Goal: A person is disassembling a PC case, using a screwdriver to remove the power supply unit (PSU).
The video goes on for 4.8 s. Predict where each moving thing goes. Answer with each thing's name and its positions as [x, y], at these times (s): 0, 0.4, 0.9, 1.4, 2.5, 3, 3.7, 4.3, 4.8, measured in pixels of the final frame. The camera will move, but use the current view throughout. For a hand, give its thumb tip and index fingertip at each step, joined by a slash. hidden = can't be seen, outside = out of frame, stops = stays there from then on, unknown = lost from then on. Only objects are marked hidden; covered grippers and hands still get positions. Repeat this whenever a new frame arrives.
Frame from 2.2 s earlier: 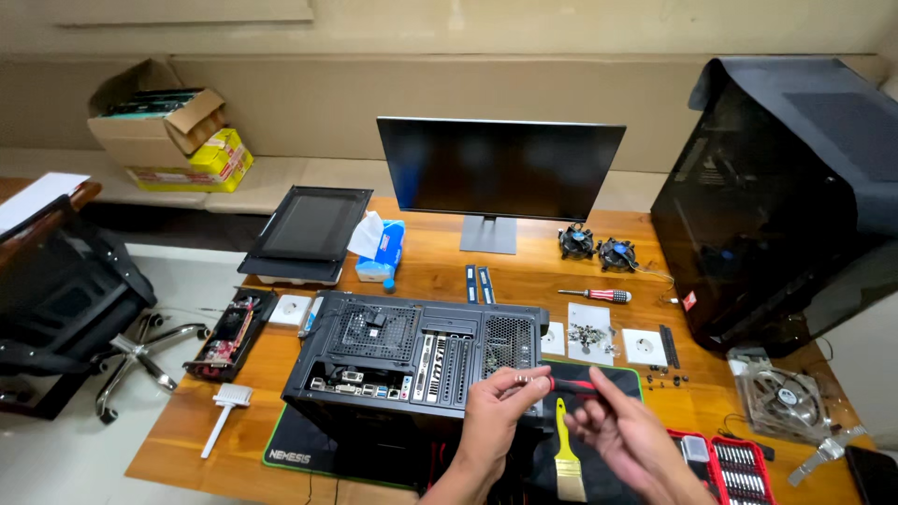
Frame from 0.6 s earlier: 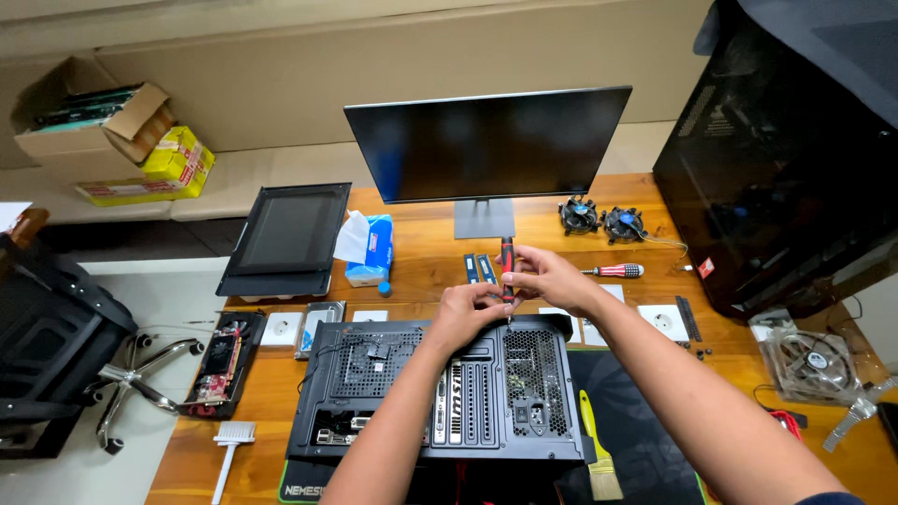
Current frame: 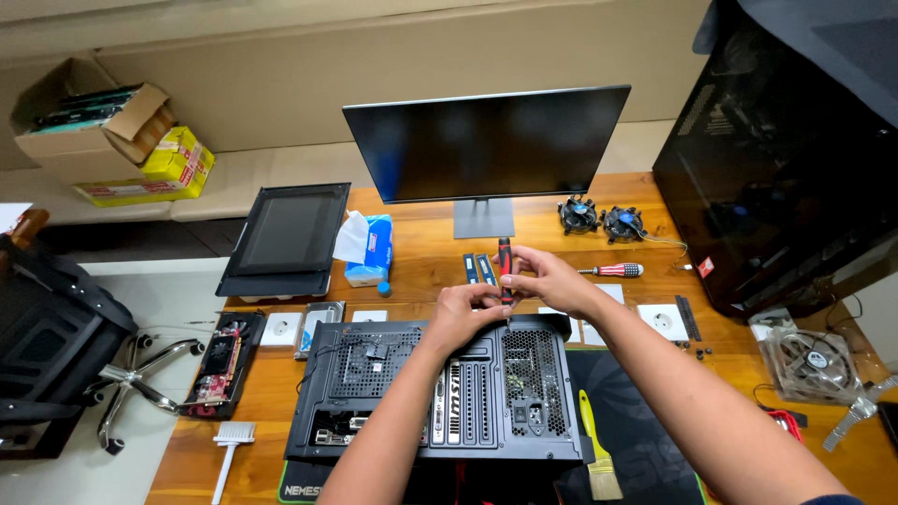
red and black screwdriver: [505, 272] [505, 272] [510, 284] [508, 287] [507, 288] hidden hidden hidden [520, 248]
small metal screwdriver bit: [507, 318] hidden hidden hidden hidden hidden hidden hidden [459, 264]
left hand: [510, 316]/[505, 299] [507, 315]/[505, 297] [506, 324]/[508, 304] [517, 316]/[515, 304] [518, 315]/[512, 305] [519, 315]/[515, 313] [523, 312]/[519, 312] [493, 322]/[509, 314] [473, 272]/[480, 270]
right hand: [497, 281]/[489, 257] [501, 279]/[492, 256] [503, 271]/[504, 261] [507, 297]/[514, 291] [509, 306]/[513, 297] [512, 296]/[528, 306] [519, 294]/[533, 308] [514, 313]/[534, 304] [508, 251]/[515, 260]

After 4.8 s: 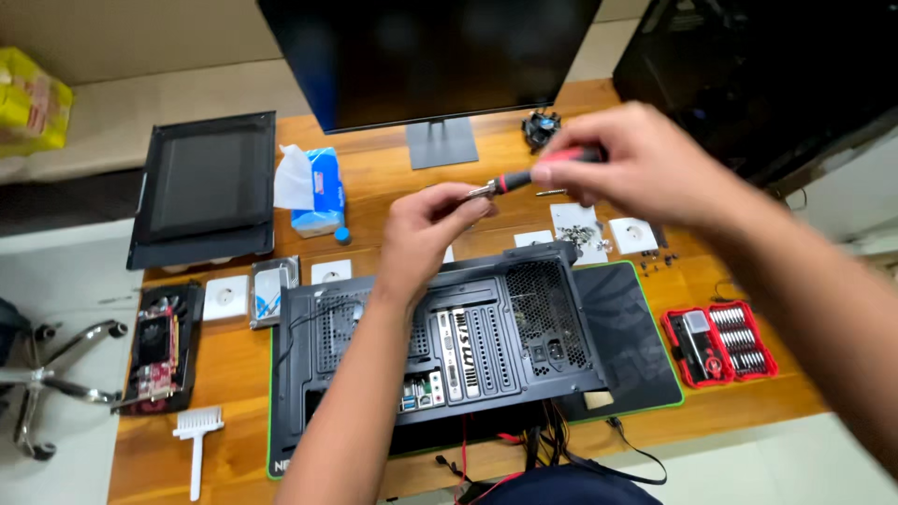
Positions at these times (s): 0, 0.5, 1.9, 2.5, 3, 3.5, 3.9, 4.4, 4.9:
red and black screwdriver: [544, 170] [631, 307] hidden hidden hidden hidden hidden hidden hidden
small metal screwdriver bit: [469, 196] [642, 309] [743, 373] [734, 367] [729, 370] [722, 365] [732, 373] hidden hidden
left hand: [487, 204]/[492, 202] [643, 307]/[660, 308] [734, 357]/[718, 362] [720, 370]/[707, 376] [722, 375]/[709, 381] [712, 374]/[701, 379] [719, 370]/[707, 374] [727, 360]/[714, 359] [723, 360]/[712, 360]
right hand: [533, 174]/[538, 185] [666, 316]/[654, 312] [745, 378]/[747, 374] [734, 371]/[740, 373] [730, 376]/[735, 378] [724, 367]/[728, 369] [733, 374]/[737, 373] [737, 362]/[744, 368] [727, 366]/[735, 372]

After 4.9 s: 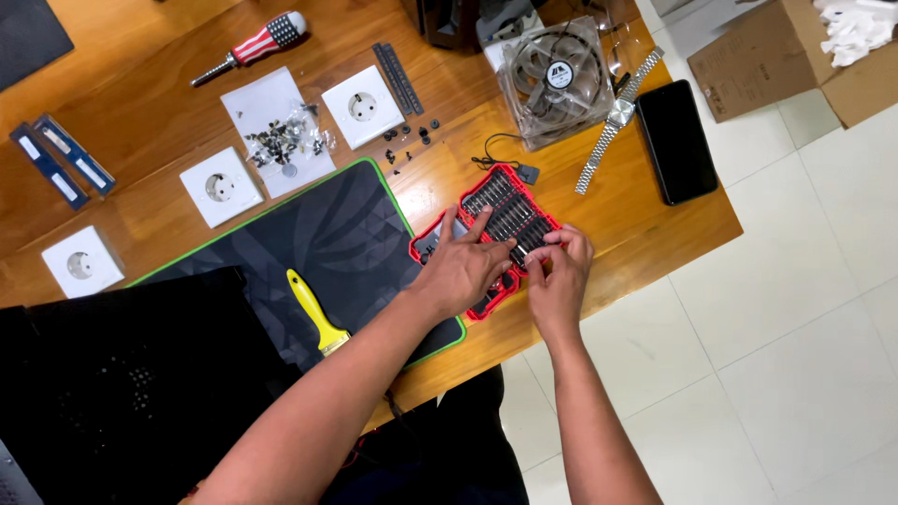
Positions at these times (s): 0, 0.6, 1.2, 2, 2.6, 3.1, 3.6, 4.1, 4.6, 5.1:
red and black screwdriver: hidden hidden hidden hidden hidden hidden [515, 236] [426, 210] [98, 68] [266, 215]
red screwdriver bit case: [490, 238] [490, 239] [488, 239] [489, 239] [489, 240] [489, 243] [489, 260] stops
small metal screwdriver bit: hidden hidden hidden [522, 267] [519, 266] [520, 268] [568, 251] [504, 166] hidden hidden
left hand: [509, 263]/[507, 258] [508, 263]/[511, 250] [507, 263]/[509, 250] [508, 261]/[504, 256] [509, 261]/[504, 258] [509, 261]/[501, 260] [521, 233]/[519, 247] [459, 200]/[459, 194] outside unknown
right hand: [528, 258]/[535, 265] [532, 260]/[538, 261] [526, 258]/[533, 262] [521, 276]/[525, 267] [517, 270]/[524, 265] [516, 267]/[534, 254] [574, 261]/[573, 260] [528, 177]/[524, 184] unknown

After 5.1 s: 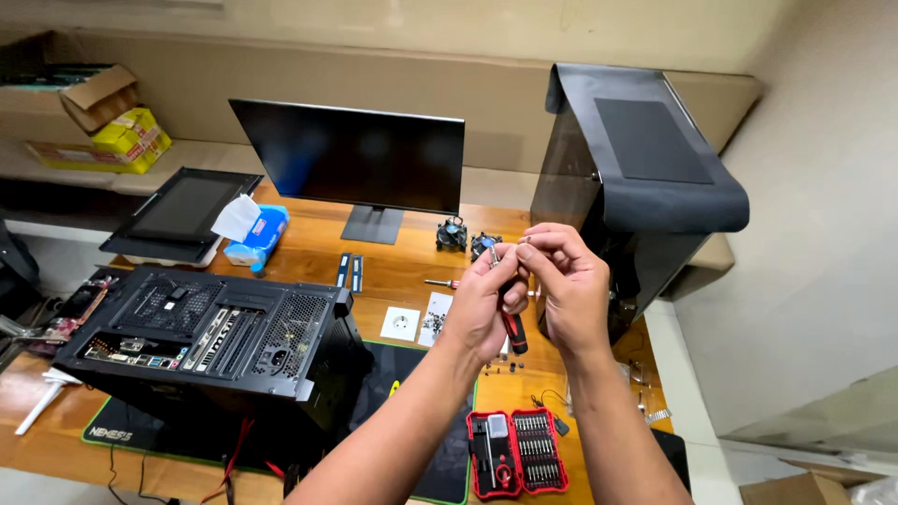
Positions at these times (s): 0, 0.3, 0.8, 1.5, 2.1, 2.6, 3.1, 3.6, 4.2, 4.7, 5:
red and black screwdriver: [509, 309] [519, 310] [526, 258] [515, 284] [507, 302] [543, 326] [602, 365] [628, 392] [428, 316] [355, 288] [342, 255]
small metal screwdriver bit: [522, 243] [518, 238] [524, 245] [536, 245] hidden hidden [602, 299] [608, 293] hidden hidden hidden
left hand: [516, 248]/[522, 253] [519, 238]/[522, 246] [535, 252]/[547, 269] [552, 250]/[561, 277] [513, 235]/[533, 244] [571, 341]/[585, 352] [611, 315]/[653, 338] [627, 315]/[646, 332] [483, 382]/[487, 380] [318, 296]/[313, 297] [328, 290]/[331, 289]
right hand: [521, 247]/[525, 243] [522, 232]/[524, 234] [534, 237]/[528, 235] [547, 241]/[541, 242] [533, 285]/[514, 290] [539, 344]/[538, 309] [614, 378]/[594, 340] [642, 383]/[591, 397] [513, 376]/[509, 386] [347, 298]/[354, 286] [322, 256]/[331, 245]

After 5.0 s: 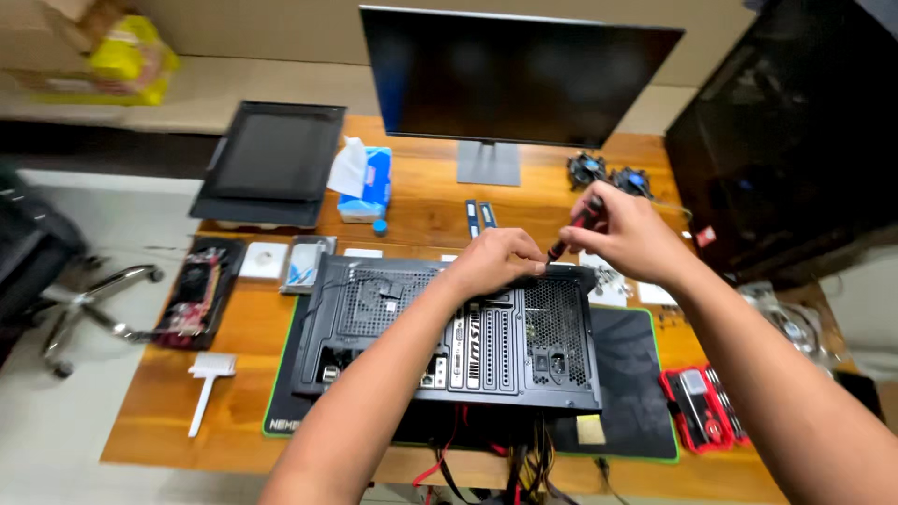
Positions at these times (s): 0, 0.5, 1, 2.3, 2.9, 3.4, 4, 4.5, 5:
red and black screwdriver: [575, 230] [564, 232] [563, 232] [559, 255] [577, 260] [554, 237] [547, 240] stops
left hand: [543, 269]/[543, 266] [537, 277]/[541, 273] [536, 274]/[538, 271] [548, 188]/[556, 192] [556, 213]/[564, 207] [545, 271]/[549, 256] [538, 272]/[539, 262] [537, 276]/[535, 268] [541, 263]/[540, 263]
right hand: [569, 236]/[575, 220] [544, 232]/[561, 232] [548, 230]/[562, 228] [576, 259]/[539, 274] [597, 259]/[579, 262] [544, 210]/[561, 220] [540, 217]/[556, 223] [544, 239]/[554, 239] [541, 158]/[556, 119]

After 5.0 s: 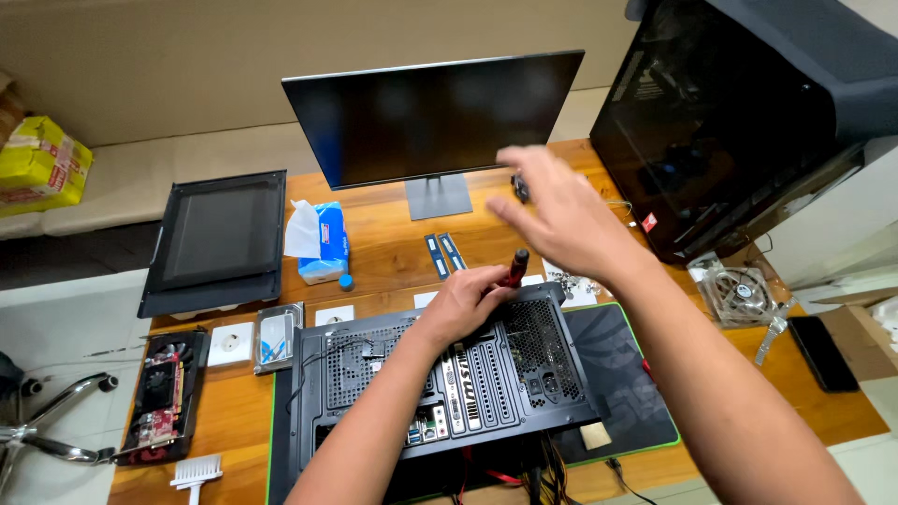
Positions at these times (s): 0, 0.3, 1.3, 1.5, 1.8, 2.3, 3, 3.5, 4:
red and black screwdriver: [515, 272] [519, 276] [532, 289] [531, 284] stops
left hand: [513, 289]/[512, 289] [505, 296]/[501, 296] [522, 295]/[536, 283] [523, 292]/[535, 287] [522, 295]/[531, 296] stops
right hand: [492, 199]/[496, 159] [453, 243]/[483, 233] [520, 293]/[533, 301] [515, 296]/[532, 304] [523, 299]/[547, 303] [515, 287]/[536, 306] [522, 282]/[542, 300] [527, 288]/[551, 300] [523, 293]/[553, 301]

